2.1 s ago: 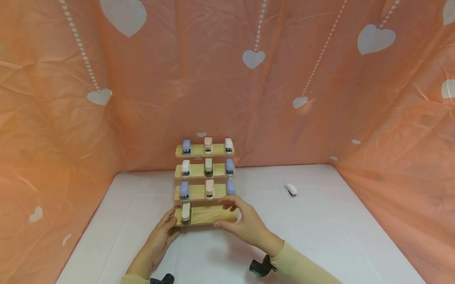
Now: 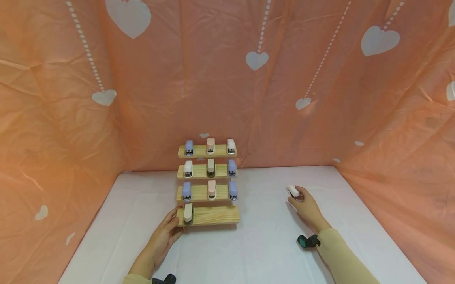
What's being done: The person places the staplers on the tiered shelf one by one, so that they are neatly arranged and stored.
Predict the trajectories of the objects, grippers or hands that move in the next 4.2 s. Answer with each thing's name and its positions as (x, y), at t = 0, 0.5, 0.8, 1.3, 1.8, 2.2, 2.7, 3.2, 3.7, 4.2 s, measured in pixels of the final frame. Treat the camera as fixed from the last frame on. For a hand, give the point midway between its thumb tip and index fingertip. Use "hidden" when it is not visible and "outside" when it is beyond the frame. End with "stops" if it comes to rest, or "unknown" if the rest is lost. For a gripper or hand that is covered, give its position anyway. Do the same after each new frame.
white mini stapler: (294, 191) (293, 191) (292, 191) (291, 194) (277, 200) (263, 206) (246, 216) (227, 217) (212, 213) (211, 212)
right hand: (290, 192) (289, 190) (288, 191) (286, 194) (272, 199) (259, 208) (244, 219) (226, 222) (212, 220) (211, 220)

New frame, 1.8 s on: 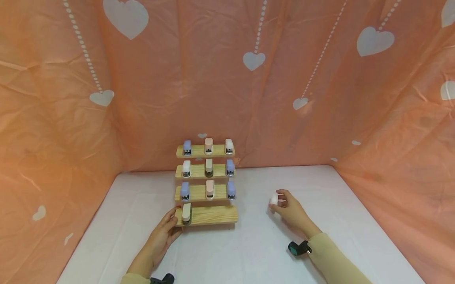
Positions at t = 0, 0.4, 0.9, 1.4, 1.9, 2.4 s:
white mini stapler: (274, 200) (260, 205) (244, 215) (225, 217) (210, 213) (209, 211)
right hand: (270, 199) (257, 208) (242, 219) (224, 221) (210, 220) (209, 219)

